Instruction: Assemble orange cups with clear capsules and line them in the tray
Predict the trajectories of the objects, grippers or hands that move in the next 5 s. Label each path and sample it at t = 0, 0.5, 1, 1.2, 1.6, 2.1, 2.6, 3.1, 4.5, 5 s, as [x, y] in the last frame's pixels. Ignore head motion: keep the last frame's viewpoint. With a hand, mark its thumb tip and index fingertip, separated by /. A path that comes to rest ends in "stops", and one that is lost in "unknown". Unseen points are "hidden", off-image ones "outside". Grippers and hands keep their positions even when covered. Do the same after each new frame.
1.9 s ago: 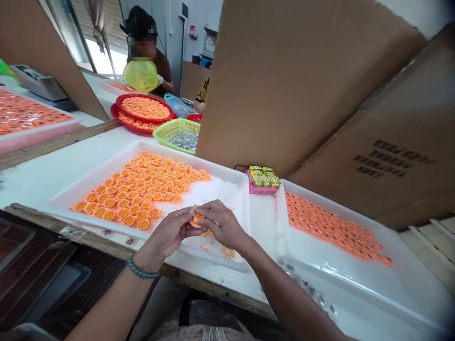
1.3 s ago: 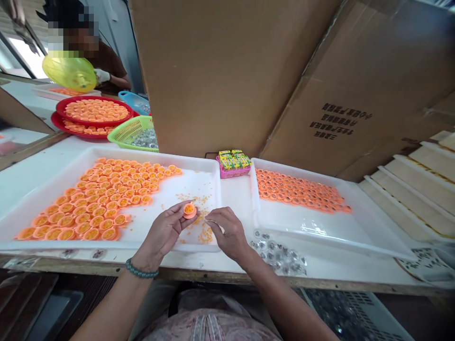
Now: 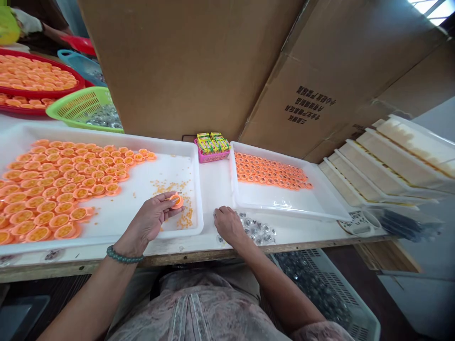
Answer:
orange cup: [176, 201] [178, 202] [178, 201] [178, 201] [179, 202] [180, 201] [178, 202] [179, 201] [234, 186] [266, 186]
clear capsule: hidden [206, 204] [193, 199] [192, 199] [181, 199] [179, 198] [178, 198] [177, 198] hidden hidden
right hand: [217, 217]/[215, 216] [208, 204]/[206, 198] [194, 199]/[194, 193] [192, 198]/[190, 193] [188, 201]/[182, 201] [182, 209]/[179, 195] [182, 209]/[176, 198] [183, 207]/[178, 196] [247, 184]/[241, 186] unknown

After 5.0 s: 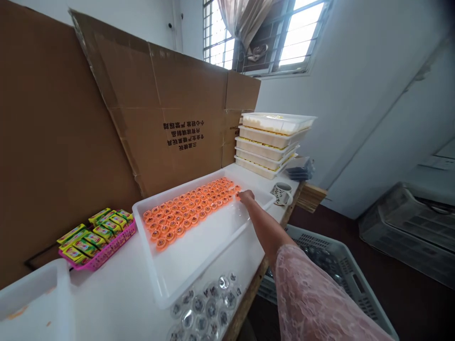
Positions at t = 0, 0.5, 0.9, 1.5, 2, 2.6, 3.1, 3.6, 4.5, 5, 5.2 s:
orange cup: [188, 241] [216, 213] [231, 198] stops

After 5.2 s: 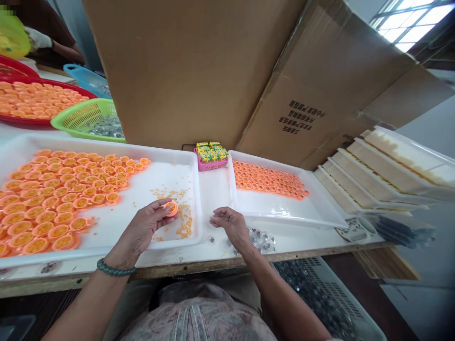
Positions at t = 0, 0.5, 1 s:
clear capsule: [213, 218] [182, 204] [174, 204]
right hand: [214, 217]/[214, 214] [186, 209]/[183, 205] [177, 212]/[172, 199]

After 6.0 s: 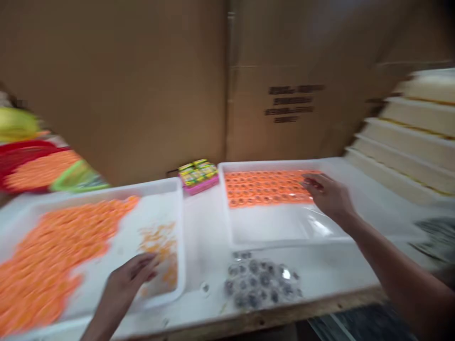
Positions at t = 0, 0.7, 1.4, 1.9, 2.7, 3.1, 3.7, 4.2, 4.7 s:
orange cup: [133, 200] [114, 207] [117, 239] [107, 277] [127, 266] [124, 265] [115, 271] [117, 275] [114, 270]
clear capsule: [205, 288] [205, 288] [205, 288] [205, 288] [201, 286] [167, 258] [143, 253] [142, 259] [138, 255]
left hand: [159, 254]/[160, 251] [65, 276]/[83, 268] [71, 267]/[89, 255] [110, 270]/[127, 257] [130, 258]/[135, 250] [121, 257]/[135, 247] [125, 270]/[139, 254] [126, 273]/[140, 255] [124, 268]/[139, 253]
right hand: [300, 183]/[299, 177] [127, 205]/[111, 206] [125, 243]/[113, 230] [120, 281]/[104, 251] [200, 291]/[198, 296] [156, 266]/[157, 260] [135, 261]/[131, 260] [133, 263]/[131, 262] [134, 274]/[125, 258]

